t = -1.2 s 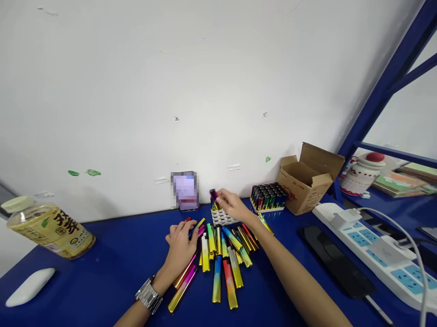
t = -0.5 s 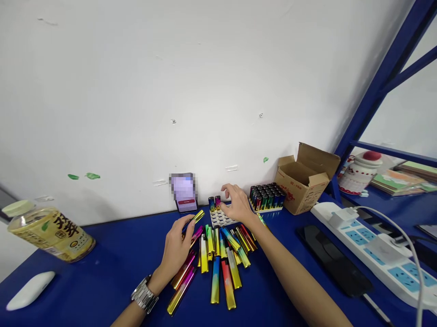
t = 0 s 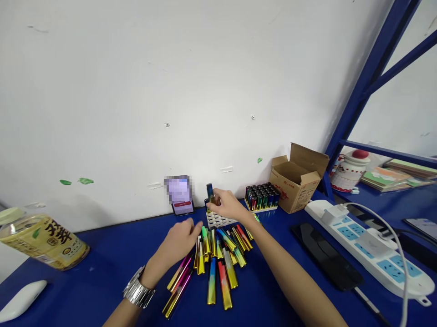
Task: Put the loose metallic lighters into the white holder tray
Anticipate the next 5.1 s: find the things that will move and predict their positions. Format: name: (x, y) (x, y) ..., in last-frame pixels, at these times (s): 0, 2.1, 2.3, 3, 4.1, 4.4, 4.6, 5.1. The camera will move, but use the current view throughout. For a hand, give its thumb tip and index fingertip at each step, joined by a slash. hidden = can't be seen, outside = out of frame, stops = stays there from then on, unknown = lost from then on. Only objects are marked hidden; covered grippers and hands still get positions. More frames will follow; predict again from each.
silver and gold lighter: hidden (210, 206) (209, 204) (205, 197) (208, 204) hidden hidden hidden
left hand: (203, 222)/(193, 235) (217, 201)/(214, 213) (214, 196)/(213, 210) (205, 192)/(209, 199) (206, 196)/(213, 201) (208, 199)/(212, 207) (209, 223)/(200, 226) (211, 209)/(202, 215)

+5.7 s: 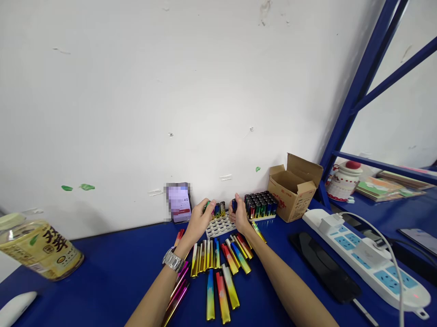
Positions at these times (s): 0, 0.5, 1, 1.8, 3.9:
left hand: (216, 200)/(209, 212) (216, 203)/(208, 215) (214, 205)/(206, 204) (216, 203)/(214, 205) (194, 234)/(192, 235)
right hand: (234, 194)/(232, 208) (233, 198)/(233, 210) (234, 196)/(232, 211) (227, 199)/(222, 199) (210, 250)/(215, 244)

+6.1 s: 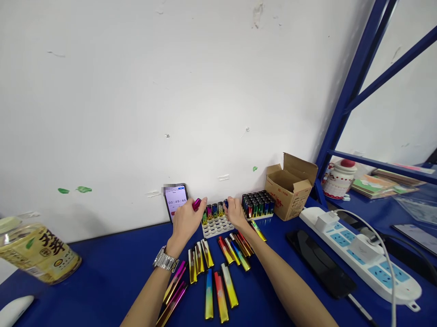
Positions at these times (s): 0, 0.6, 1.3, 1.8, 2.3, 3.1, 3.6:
magenta and gold lighter: (196, 205) (207, 210) (221, 225) (219, 221) (209, 218) hidden hidden
blue and gold lighter: (226, 204) (218, 208) (217, 212) (217, 208) hidden hidden hidden
silver and gold lighter: hidden hidden hidden hidden (196, 260) (193, 258) (185, 242)
silver and gold lighter: (208, 253) (208, 253) (208, 253) (208, 253) (208, 253) (208, 252) (208, 229)
left hand: (205, 198)/(197, 211) (210, 211)/(211, 210) (214, 219)/(215, 220) (217, 221)/(216, 225) (207, 216)/(201, 220) (193, 248)/(193, 240) (192, 236)/(192, 234)
right hand: (220, 198)/(219, 208) (216, 202)/(215, 207) (218, 207)/(214, 210) (219, 206)/(215, 208) (213, 209)/(210, 207) (206, 256)/(214, 247) (204, 227)/(214, 226)

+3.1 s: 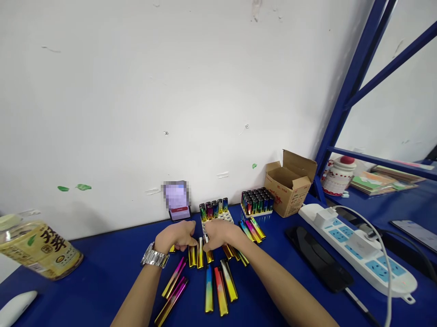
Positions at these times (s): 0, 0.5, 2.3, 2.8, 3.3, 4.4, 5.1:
silver and gold lighter: (193, 254) (185, 238) (199, 202) (195, 198) (198, 198) (211, 208) (227, 206)
silver and gold lighter: (208, 248) (208, 226) hidden (224, 195) (222, 202) hidden hidden
left hand: (193, 245)/(193, 236) (192, 232)/(192, 231) (203, 199)/(196, 212) (202, 192)/(199, 207) (204, 193)/(203, 206) (210, 197)/(214, 215) (208, 227)/(198, 233)
right hand: (206, 252)/(214, 243) (204, 223)/(213, 222) unknown

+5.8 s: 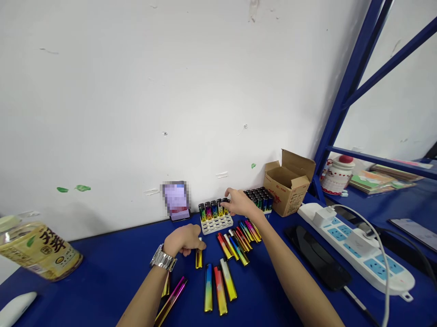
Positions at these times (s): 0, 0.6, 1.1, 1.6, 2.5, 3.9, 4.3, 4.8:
silver and gold lighter: (199, 255) (203, 233) (204, 216) (198, 198) (197, 205) (200, 203) (204, 213) (202, 214)
red and gold lighter: (224, 246) (224, 246) (225, 247) (215, 200) (221, 200) (222, 198) (212, 207) (211, 212)
left hand: (203, 248)/(194, 246) (209, 229)/(205, 228) (210, 209)/(201, 215) (199, 191)/(201, 199) (200, 195)/(195, 205) (203, 192)/(207, 202) (208, 208)/(203, 212) (203, 211)/(200, 214)
right hand: (221, 203)/(224, 199) (222, 208)/(224, 208) (217, 251)/(218, 241) (214, 199)/(214, 206) (222, 190)/(215, 202) (224, 187)/(214, 199) (205, 197)/(210, 200) (205, 209)/(208, 208)

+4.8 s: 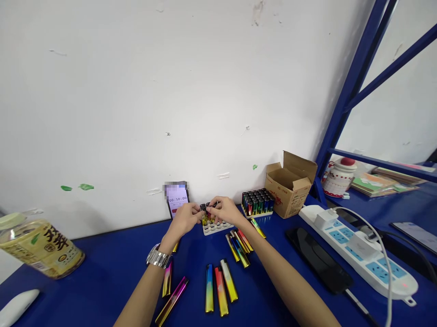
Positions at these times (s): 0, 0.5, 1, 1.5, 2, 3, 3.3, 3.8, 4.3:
red and gold lighter: (176, 245) (176, 245) (176, 245) (175, 244) (183, 241) (185, 241) (185, 240) (185, 240) (190, 240)
left hand: (205, 212)/(201, 214) (203, 213)/(200, 217) (202, 213)/(201, 212) (181, 229)/(182, 229) (186, 234)/(187, 231) (190, 234)/(188, 234) (190, 218)/(187, 224) (186, 209)/(187, 213) (193, 237)/(187, 234)
right hand: (206, 209)/(210, 208) (205, 208)/(211, 209) (212, 201)/(211, 202) (214, 214)/(211, 210) (212, 212)/(211, 208) (216, 210)/(215, 207) (212, 209)/(213, 206) (213, 212)/(212, 209) (234, 245)/(235, 236)

